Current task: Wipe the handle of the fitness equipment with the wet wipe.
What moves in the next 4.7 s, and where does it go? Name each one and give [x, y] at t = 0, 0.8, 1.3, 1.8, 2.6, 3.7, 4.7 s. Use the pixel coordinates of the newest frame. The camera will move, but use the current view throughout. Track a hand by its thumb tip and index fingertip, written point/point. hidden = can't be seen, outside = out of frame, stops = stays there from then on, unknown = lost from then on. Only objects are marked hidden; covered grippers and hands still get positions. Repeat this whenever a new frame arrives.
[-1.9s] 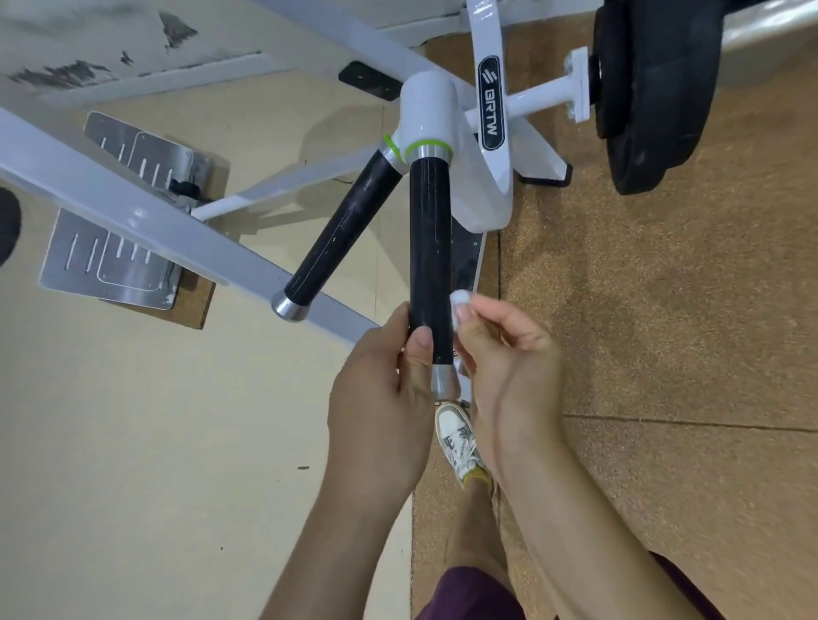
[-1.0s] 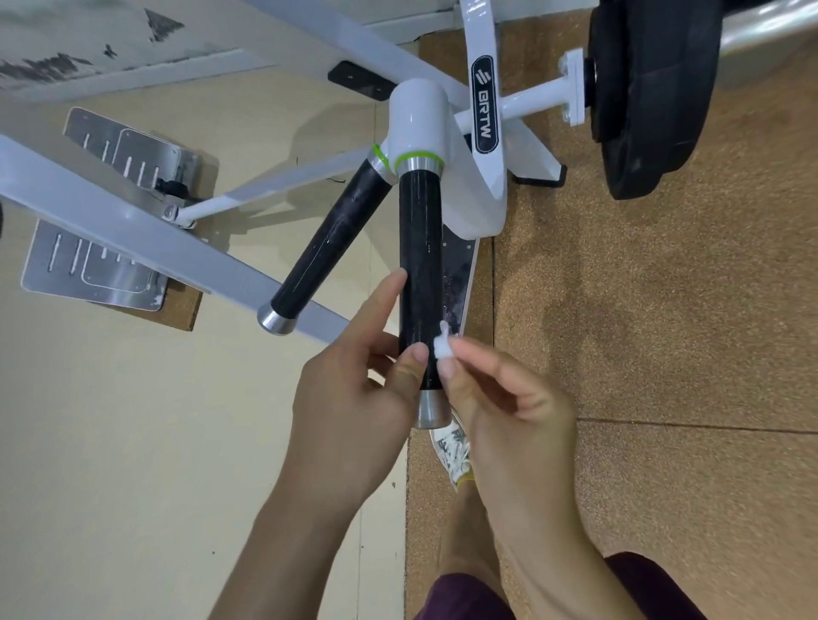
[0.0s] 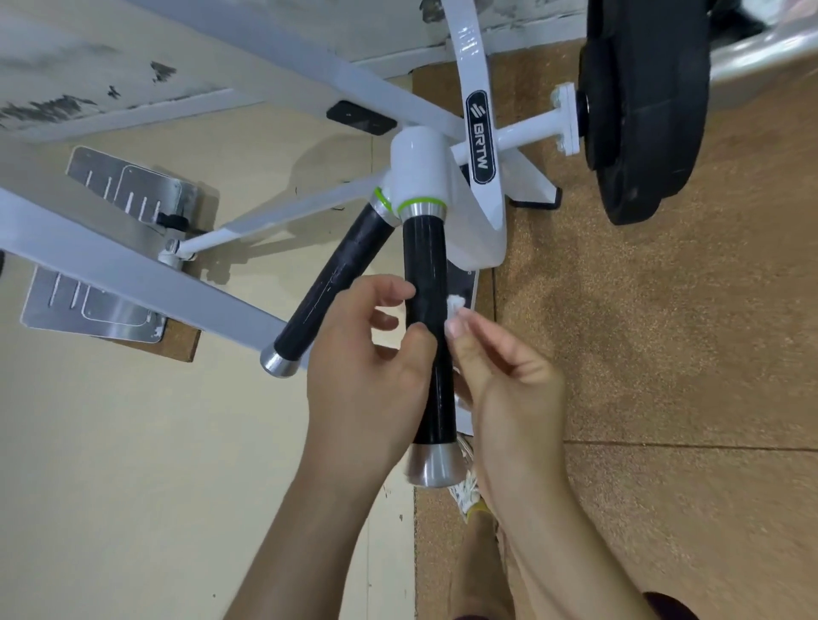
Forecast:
white wet wipe: [455, 306] [445, 273] [414, 210] [457, 216] [454, 238] [297, 481] [216, 420]
left hand: [425, 323]/[425, 292] [430, 282]/[418, 229] [426, 290]/[423, 233] [430, 287]/[418, 229] [428, 267]/[418, 218] [267, 553]/[247, 553] [250, 412]/[209, 398]
right hand: [449, 327]/[449, 310] [445, 274]/[440, 264] [424, 213]/[417, 213] [443, 222]/[453, 220] [456, 239]/[461, 222] [305, 344]/[279, 348] [199, 368]/[203, 392]

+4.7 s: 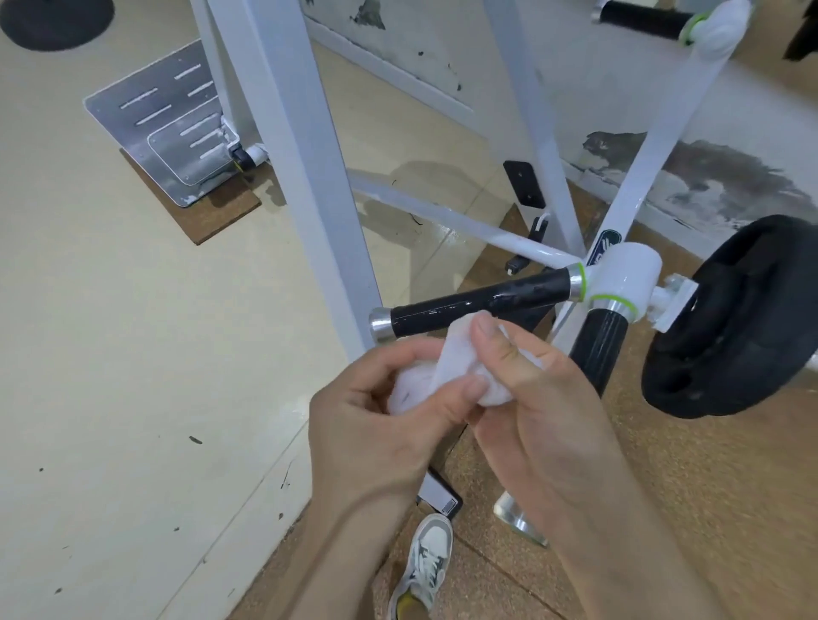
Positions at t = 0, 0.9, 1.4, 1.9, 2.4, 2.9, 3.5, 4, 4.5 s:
white wet wipe: [450, 371] [459, 268] [554, 272] [561, 292] [529, 294] [542, 282] [510, 307] [509, 297] [458, 314]
left hand: [498, 388]/[465, 351] [454, 237]/[457, 216] [555, 261]/[556, 268] [543, 289]/[545, 292] [526, 304]/[525, 301] [525, 291]/[533, 309] [482, 304]/[458, 308] [426, 312]/[361, 307] [420, 314]/[361, 311]
right hand: [473, 322]/[437, 336] [433, 223]/[420, 285] [553, 274]/[548, 272] [549, 290]/[565, 292] [526, 284]/[514, 296] [566, 297]/[552, 299] [512, 301]/[516, 298] [513, 290]/[521, 297] [450, 307]/[459, 310]

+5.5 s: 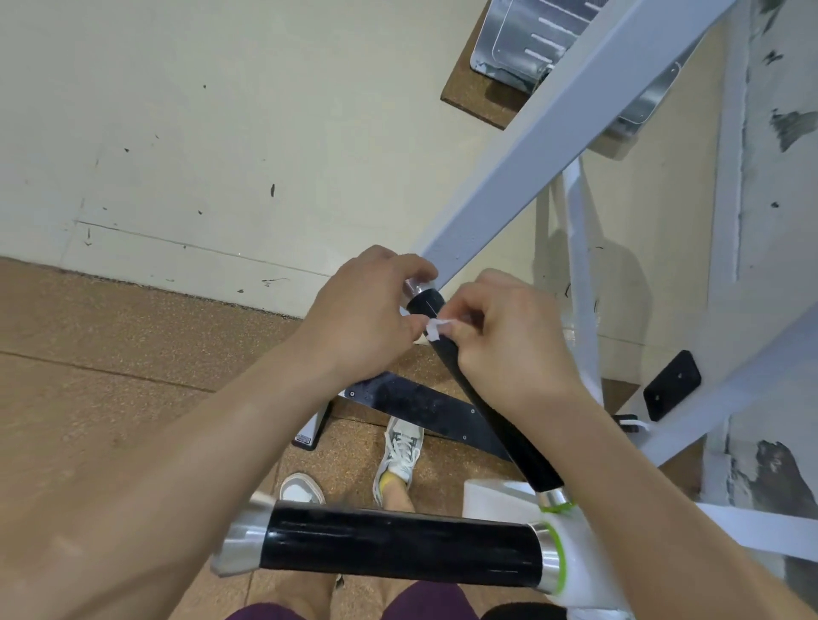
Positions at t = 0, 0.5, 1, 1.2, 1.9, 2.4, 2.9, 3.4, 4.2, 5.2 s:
white wet wipe: [435, 329] [457, 358] [403, 294] [438, 351] [452, 316] [461, 292] [449, 299] [464, 318] [450, 288] [484, 332]
left hand: [429, 314]/[440, 267] [422, 311]/[421, 254] [415, 314]/[421, 262] [409, 316]/[417, 255] [455, 262]/[440, 275] [454, 290]/[460, 287] [438, 309]/[446, 286] [462, 319]/[438, 298] [470, 331]/[447, 298] [480, 341]/[479, 338]
right hand: [441, 321]/[441, 330] [461, 348]/[458, 360] [418, 290]/[412, 292] [458, 355]/[448, 355] [478, 317]/[463, 312] [472, 293]/[465, 270] [455, 304]/[451, 301] [461, 317]/[470, 320] [452, 288]/[453, 291] [478, 333]/[479, 334]

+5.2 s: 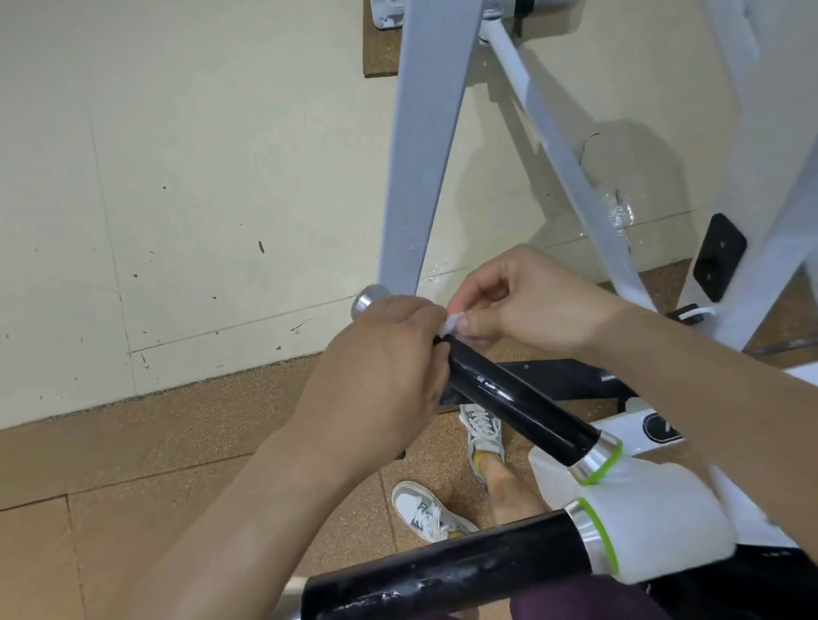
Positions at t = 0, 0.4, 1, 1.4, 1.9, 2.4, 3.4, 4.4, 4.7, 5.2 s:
white wet wipe: [451, 325] [477, 340] [516, 368] [535, 383] [582, 409] [588, 409] [578, 457] [556, 446] [500, 423] [525, 410]
left hand: [445, 339]/[447, 333] [486, 348]/[482, 330] [460, 363]/[476, 332] [459, 358]/[474, 344] [527, 380]/[540, 378] [550, 385]/[573, 387] [575, 455]/[554, 458] [541, 452]/[544, 457] [500, 417]/[495, 429] [539, 398]/[538, 445]
right hand: [447, 327]/[445, 330] [491, 354]/[484, 367] [512, 372]/[515, 371] [538, 385]/[540, 388] [572, 406]/[569, 411] [574, 407]/[581, 416] [557, 446]/[569, 452] [676, 443]/[652, 472] [671, 438]/[647, 471] [613, 420]/[579, 406]

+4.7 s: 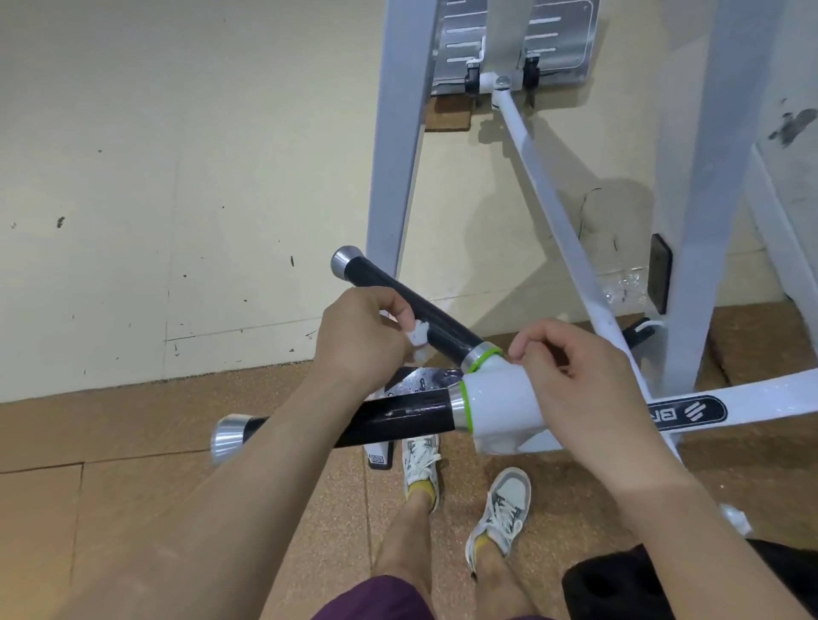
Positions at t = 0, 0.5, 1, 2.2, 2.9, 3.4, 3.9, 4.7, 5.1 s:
white wet wipe: [418, 335] [428, 314] [405, 324] hidden hidden hidden hidden hidden [414, 195]
left hand: [420, 334]/[411, 335] [440, 308]/[434, 339] [397, 333]/[396, 325] [348, 285]/[345, 281] [353, 252]/[358, 249] [358, 253]/[365, 255] [358, 242]/[360, 258] [357, 263]/[367, 266] [446, 134]/[442, 162]
right hand: [533, 344]/[509, 362] [486, 321]/[469, 316] [462, 319]/[473, 359] [459, 322]/[456, 355] [456, 326]/[457, 358] [456, 322]/[446, 354] [456, 319]/[466, 361] [460, 313]/[461, 338] [461, 211]/[463, 193]

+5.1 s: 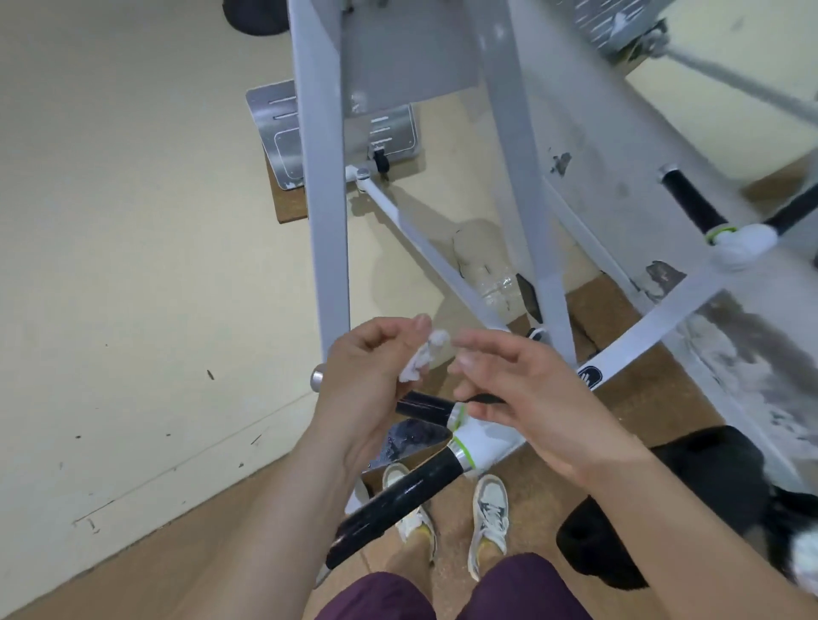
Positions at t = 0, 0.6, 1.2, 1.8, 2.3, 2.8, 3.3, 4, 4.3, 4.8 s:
white wet wipe: [423, 355] [748, 481] outside outside outside outside [807, 226] [778, 225] stops
left hand: [430, 321]/[430, 333] [746, 480]/[762, 472] outside outside outside outside [798, 221]/[815, 215] [770, 210]/[797, 201] [767, 209]/[782, 197] [769, 212]/[793, 201]
right hand: [456, 360]/[447, 345] [775, 418]/[739, 406] outside outside outside outside/[790, 221] outside/[806, 213] [785, 210]/[766, 217] [764, 215]/[751, 229] [773, 215]/[758, 219]

